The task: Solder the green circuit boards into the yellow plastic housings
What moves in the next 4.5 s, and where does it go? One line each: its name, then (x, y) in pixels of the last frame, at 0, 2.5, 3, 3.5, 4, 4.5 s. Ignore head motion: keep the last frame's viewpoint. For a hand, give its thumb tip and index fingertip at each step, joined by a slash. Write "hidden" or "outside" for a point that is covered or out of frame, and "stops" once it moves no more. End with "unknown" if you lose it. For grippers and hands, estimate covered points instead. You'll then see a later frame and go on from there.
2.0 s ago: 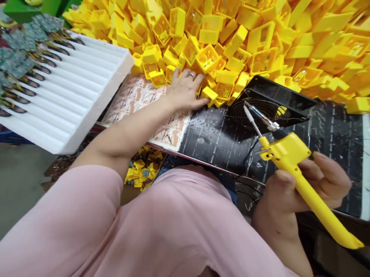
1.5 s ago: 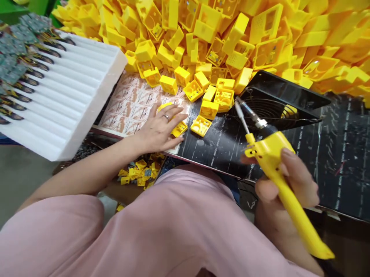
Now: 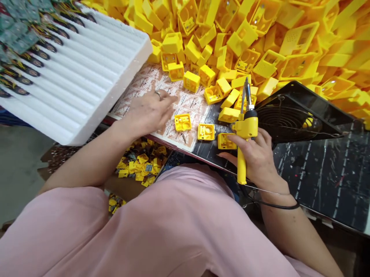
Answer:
yellow soldering gun: (245, 132) (251, 133) (251, 133) (253, 134) (251, 135) (249, 135)
white foam tray of circuit boards: (72, 71) hidden hidden outside outside outside
right hand: (220, 147)/(222, 134) (232, 133)/(235, 121) (235, 133)/(238, 120) (237, 132)/(235, 125) (235, 131)/(233, 122) (236, 134)/(230, 135)

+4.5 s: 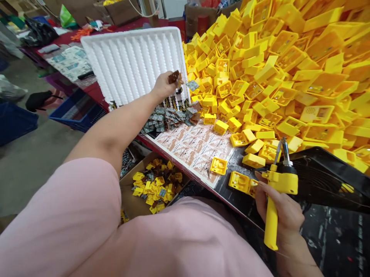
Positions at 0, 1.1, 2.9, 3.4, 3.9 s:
yellow soldering gun: (279, 188) (281, 186) (325, 219) (314, 214) (306, 209)
green circuit board with wires: (193, 85) (222, 142) stops
left hand: (183, 79)/(179, 80) (207, 134)/(210, 133) (206, 164)/(208, 165) (202, 158)/(202, 160) (207, 163)/(212, 164)
right hand: (263, 182)/(257, 182) (257, 184)/(257, 181) outside unknown

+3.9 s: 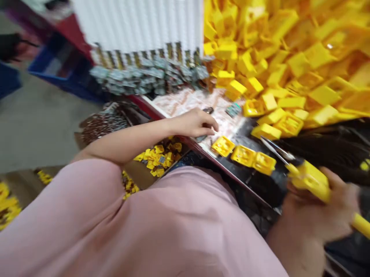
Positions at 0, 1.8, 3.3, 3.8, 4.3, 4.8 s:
yellow soldering gun: (315, 183) (274, 190) (279, 195) (263, 190) (306, 184) (264, 149)
left hand: (213, 133)/(218, 134) (217, 136)/(215, 137) (215, 142)/(210, 143) (215, 142)/(211, 143) (215, 143)/(210, 143) (230, 113)/(225, 110)
right hand: (331, 183)/(334, 178) (254, 181)/(264, 188) (262, 192)/(276, 182) (254, 191)/(263, 199) (259, 183)/(269, 169) (245, 159)/(248, 151)

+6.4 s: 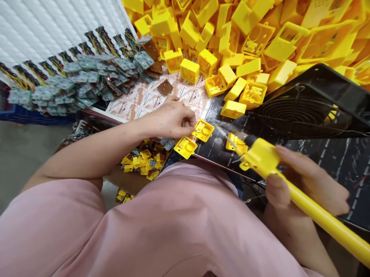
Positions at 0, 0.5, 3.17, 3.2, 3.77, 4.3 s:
yellow soldering gun: (272, 168) (241, 170) (279, 159) (279, 154) (252, 120) (225, 114)
yellow plastic housing: (235, 143) (235, 143) (235, 143) (235, 143) (220, 130) (205, 123)
left hand: (190, 128)/(187, 130) (190, 129)/(186, 130) (206, 133)/(207, 119) (210, 139)/(210, 121) (173, 93)/(185, 90) (175, 106)/(179, 104)
right hand: (261, 171)/(285, 148) (230, 167)/(238, 174) (249, 167)/(258, 151) (249, 167)/(258, 151) (217, 138)/(222, 127) (207, 132)/(208, 120)

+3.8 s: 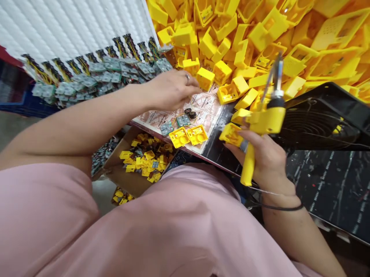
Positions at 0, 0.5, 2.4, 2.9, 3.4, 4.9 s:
yellow soldering gun: (263, 127) (236, 121) (266, 166) (268, 163) stops
yellow plastic housing: (231, 135) (217, 128) stops
left hand: (187, 98)/(197, 96) (188, 110)/(191, 109) (208, 121)/(207, 122) (212, 114)/(212, 116) (207, 121)/(207, 121) (209, 120)/(210, 122)
right hand: (227, 142)/(234, 132) (217, 137)/(220, 125) (255, 166)/(263, 159) (256, 164)/(281, 151) (256, 163)/(281, 149) (256, 166)/(268, 163)

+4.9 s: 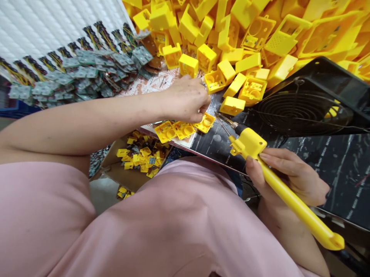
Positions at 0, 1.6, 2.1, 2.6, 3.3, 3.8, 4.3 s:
yellow soldering gun: (257, 155) (227, 163) (246, 163) (266, 163) (250, 157) (239, 154) (268, 151)
left hand: (197, 112)/(199, 114) (179, 120)/(180, 121) (178, 120)/(178, 122) (203, 103)/(207, 104) (193, 117)/(191, 120) (194, 119)/(192, 120) (192, 120)/(193, 120)
right hand: (245, 157)/(253, 154) (219, 165)/(223, 168) unknown

